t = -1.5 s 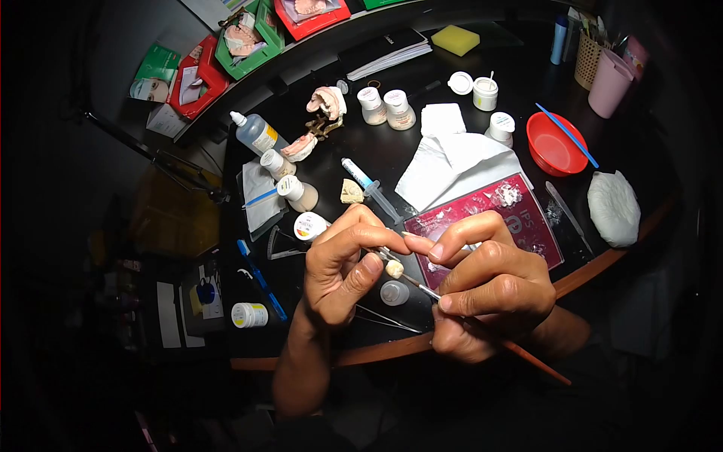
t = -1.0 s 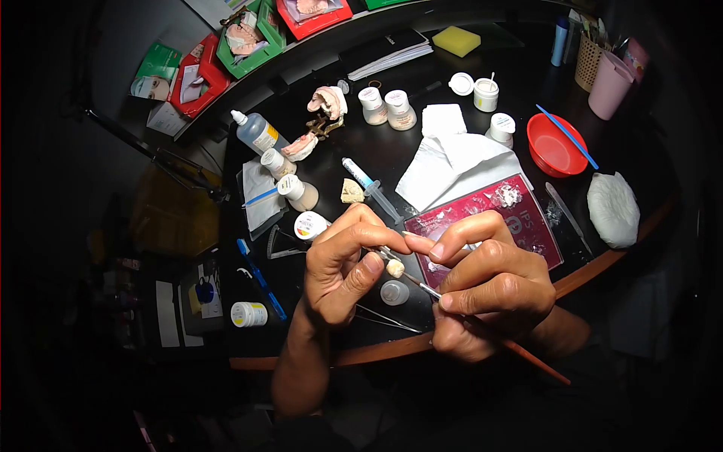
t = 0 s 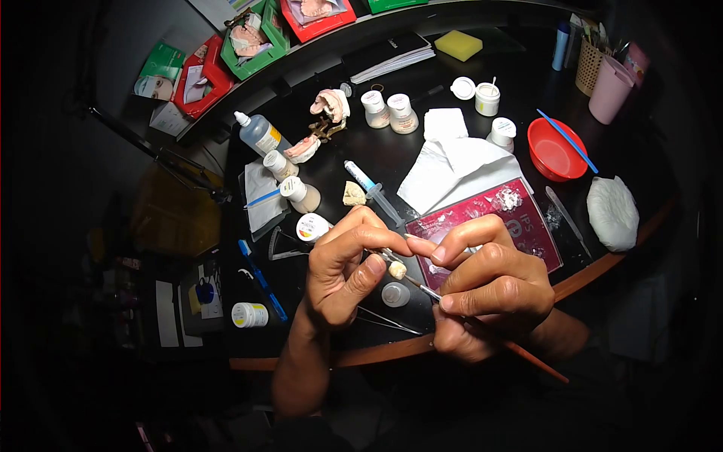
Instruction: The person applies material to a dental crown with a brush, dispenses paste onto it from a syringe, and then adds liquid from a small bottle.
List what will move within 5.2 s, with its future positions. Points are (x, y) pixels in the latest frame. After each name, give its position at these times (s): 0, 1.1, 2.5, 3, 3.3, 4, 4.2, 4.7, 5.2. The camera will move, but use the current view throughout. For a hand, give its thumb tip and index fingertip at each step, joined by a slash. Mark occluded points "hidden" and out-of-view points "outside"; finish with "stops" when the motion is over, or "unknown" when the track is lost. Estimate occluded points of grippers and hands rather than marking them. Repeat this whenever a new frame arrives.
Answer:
orange-handled brush: (488, 332) (494, 325) (493, 320) (491, 320) (491, 319) (509, 305) (505, 304) (518, 289) (504, 336)
ivory dental crown: (398, 270) (404, 273) (408, 288) (407, 290) (407, 288) (416, 284) (416, 286) (418, 287) (418, 243)
metal locking forceps: (376, 251) (377, 253) (360, 252) (360, 253) (360, 253) (368, 256) (370, 261) (373, 260) (357, 227)
left hand: (386, 261)/(406, 252) (390, 269)/(405, 252) (392, 283)/(410, 257) (392, 282)/(408, 258) (392, 281)/(405, 259) (398, 276)/(401, 258) (400, 278)/(395, 259) (399, 279)/(397, 253) (385, 235)/(386, 226)
right hand: (435, 303)/(448, 303) (443, 299)/(457, 298) (443, 304)/(454, 303) (442, 304)/(454, 303) (443, 304)/(455, 303) (463, 292)/(468, 293) (459, 295)/(465, 293) (481, 284)/(491, 279) (475, 315)/(478, 317)

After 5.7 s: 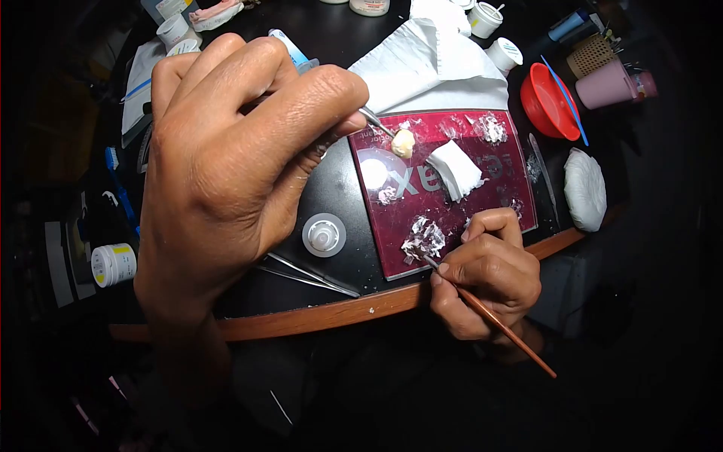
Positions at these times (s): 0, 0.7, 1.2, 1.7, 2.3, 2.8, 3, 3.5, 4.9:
orange-handled brush: (488, 315) (613, 140) (624, 217) (504, 295) (503, 291) (498, 290) (510, 284) (622, 186) (581, 158)
ivory dental crown: (403, 142) (391, 147) (393, 154) (403, 140) (413, 147) (420, 161) (418, 180) (432, 231) (438, 253)
metal locking forceps: (277, 95) (353, 117) (360, 123) (363, 112) (373, 114) (381, 127) (312, 119) (343, 149) (356, 168)
left hand: (329, 116)/(337, 100) (325, 116)/(339, 100) (332, 119)/(344, 103) (327, 114)/(335, 98) (331, 118)/(345, 104) (337, 131)/(364, 111) (335, 155)/(374, 131) (376, 192)/(428, 174) (389, 214)/(428, 189)
right hand: (442, 276)/(453, 281) (578, 116)/(579, 121) (605, 193)/(605, 191) (458, 274)/(465, 267) (460, 272)/(466, 268) (457, 269)/(461, 266) (471, 270)/(475, 261) (563, 220)/(567, 204) (530, 188)/(542, 197)

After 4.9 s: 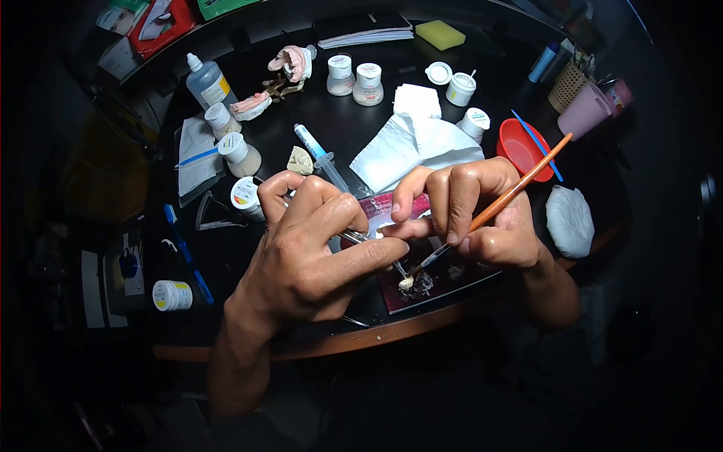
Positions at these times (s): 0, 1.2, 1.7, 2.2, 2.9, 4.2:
orange-handled brush: (493, 208) (490, 210) (489, 211) (489, 212) (494, 211) (514, 265)
ivory dental crown: (406, 284) (405, 283) (405, 286) (405, 287) (404, 286) (402, 253)
metal locking forceps: (354, 236) (353, 236) (353, 239) (352, 239) (351, 238) (332, 222)
left hand: (375, 262)/(395, 245) (375, 258)/(394, 247) (377, 261)/(392, 251) (377, 262)/(392, 252) (370, 264)/(392, 249) (348, 250)/(388, 223)
right hand: (459, 236)/(460, 241) (460, 242)/(458, 246) (460, 243)/(458, 247) (460, 244)/(455, 249) (461, 240)/(458, 246) (478, 271)/(476, 255)

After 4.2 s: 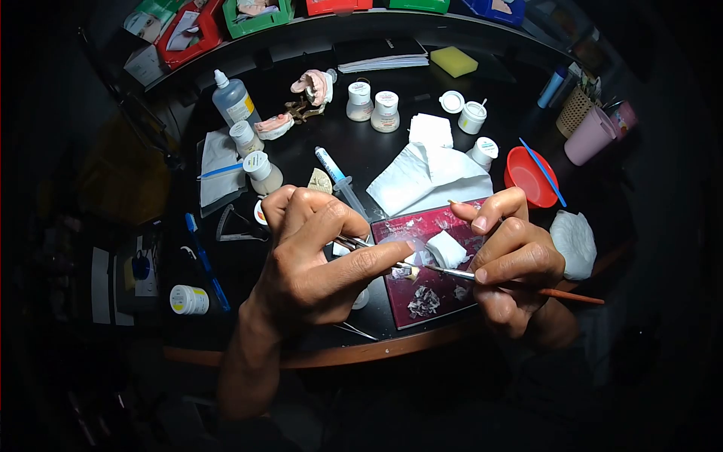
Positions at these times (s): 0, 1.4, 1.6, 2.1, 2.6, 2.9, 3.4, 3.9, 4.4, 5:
orange-handled brush: (511, 285) (501, 306) (498, 306) (498, 307) (498, 305) (497, 303) (497, 303) (499, 303) (510, 297) (505, 304)
ivory dental crown: (412, 272) (403, 277) (403, 278) (402, 278) (403, 279) (401, 280) (401, 281) (401, 280) (394, 269) (385, 252)
metal locking forceps: (351, 242) (340, 235) (339, 237) (339, 237) (341, 239) (342, 240) (341, 240) (340, 239) (375, 249) (372, 236)
left hand: (364, 268)/(402, 245) (376, 267)/(402, 245) (378, 271)/(396, 245) (378, 267)/(402, 245) (376, 268)/(400, 245) (372, 269)/(398, 245) (374, 269)/(399, 245) (376, 266)/(399, 245) (378, 259)/(395, 233) (377, 243)/(392, 222)
right hand: (479, 290)/(477, 275) (467, 303)/(457, 293) (466, 308)/(456, 298) (455, 336)/(452, 300) (464, 301)/(454, 295) (465, 299)/(452, 290) (465, 298)/(452, 290) (466, 300)/(456, 289) (476, 293)/(475, 277) (463, 297)/(468, 280)

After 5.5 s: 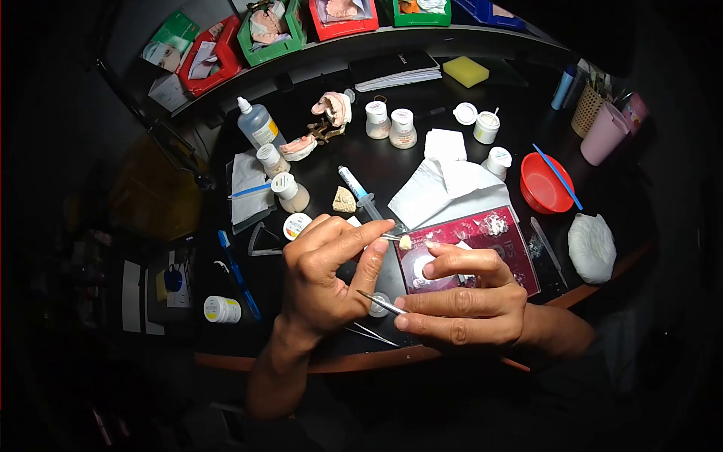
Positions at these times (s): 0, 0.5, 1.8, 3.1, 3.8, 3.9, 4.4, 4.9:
orange-handled brush: (446, 332) (495, 314) (501, 325) (501, 324) (509, 317) (509, 316) (512, 311) (512, 310)
ivory dental crown: (406, 242) (409, 250) (427, 291) (428, 295) (427, 299) stops
metal locking forceps: (384, 236) (392, 243) (377, 265) stops
left hand: (381, 242)/(388, 224) (383, 250)/(387, 235) (400, 285)/(410, 264) (398, 290)/(406, 269) (398, 290)/(405, 271) (398, 290)/(405, 272) (397, 286)/(408, 267) (396, 283)/(408, 262)
right hand: (411, 330)/(402, 320) (459, 312)/(446, 298) (449, 307)/(464, 311) (449, 307)/(465, 308) (460, 302)/(464, 309) (461, 302)/(466, 307) (461, 305)/(479, 304) (469, 301)/(479, 302)

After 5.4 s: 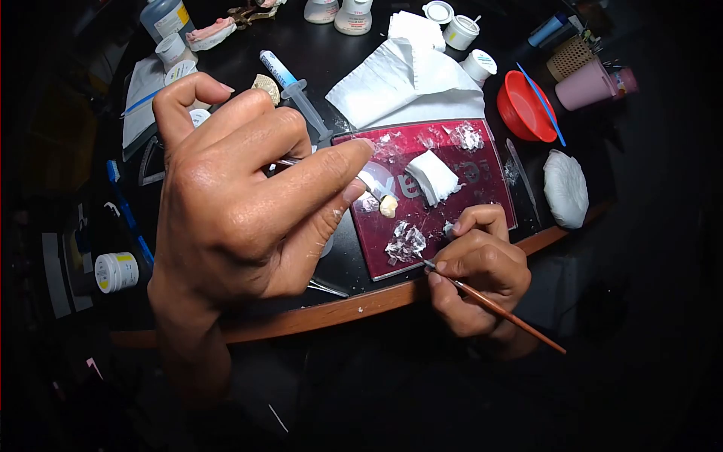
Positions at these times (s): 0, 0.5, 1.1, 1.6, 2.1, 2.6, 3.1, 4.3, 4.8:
orange-handled brush: (489, 304) (477, 303) (476, 301) (526, 289) (515, 302) (509, 304) stops
ivory dental crown: (389, 206) (391, 208) (392, 211) (400, 237) (399, 245) stops
metal locking forceps: (288, 162) (291, 163) (295, 165) (315, 184) stops
left hand: (327, 184)/(353, 149) (333, 186)/(352, 150) (330, 193)/(355, 153) (352, 214)/(386, 177) (357, 226)/(377, 194) (350, 223)/(389, 188) (355, 230)/(377, 198) stops
right hand: (437, 275)/(449, 275) (419, 276)/(428, 272) (417, 275)/(426, 270) (460, 266)/(476, 259) (435, 280)/(457, 274) (431, 279)/(453, 272) (441, 280)/(456, 278) stops

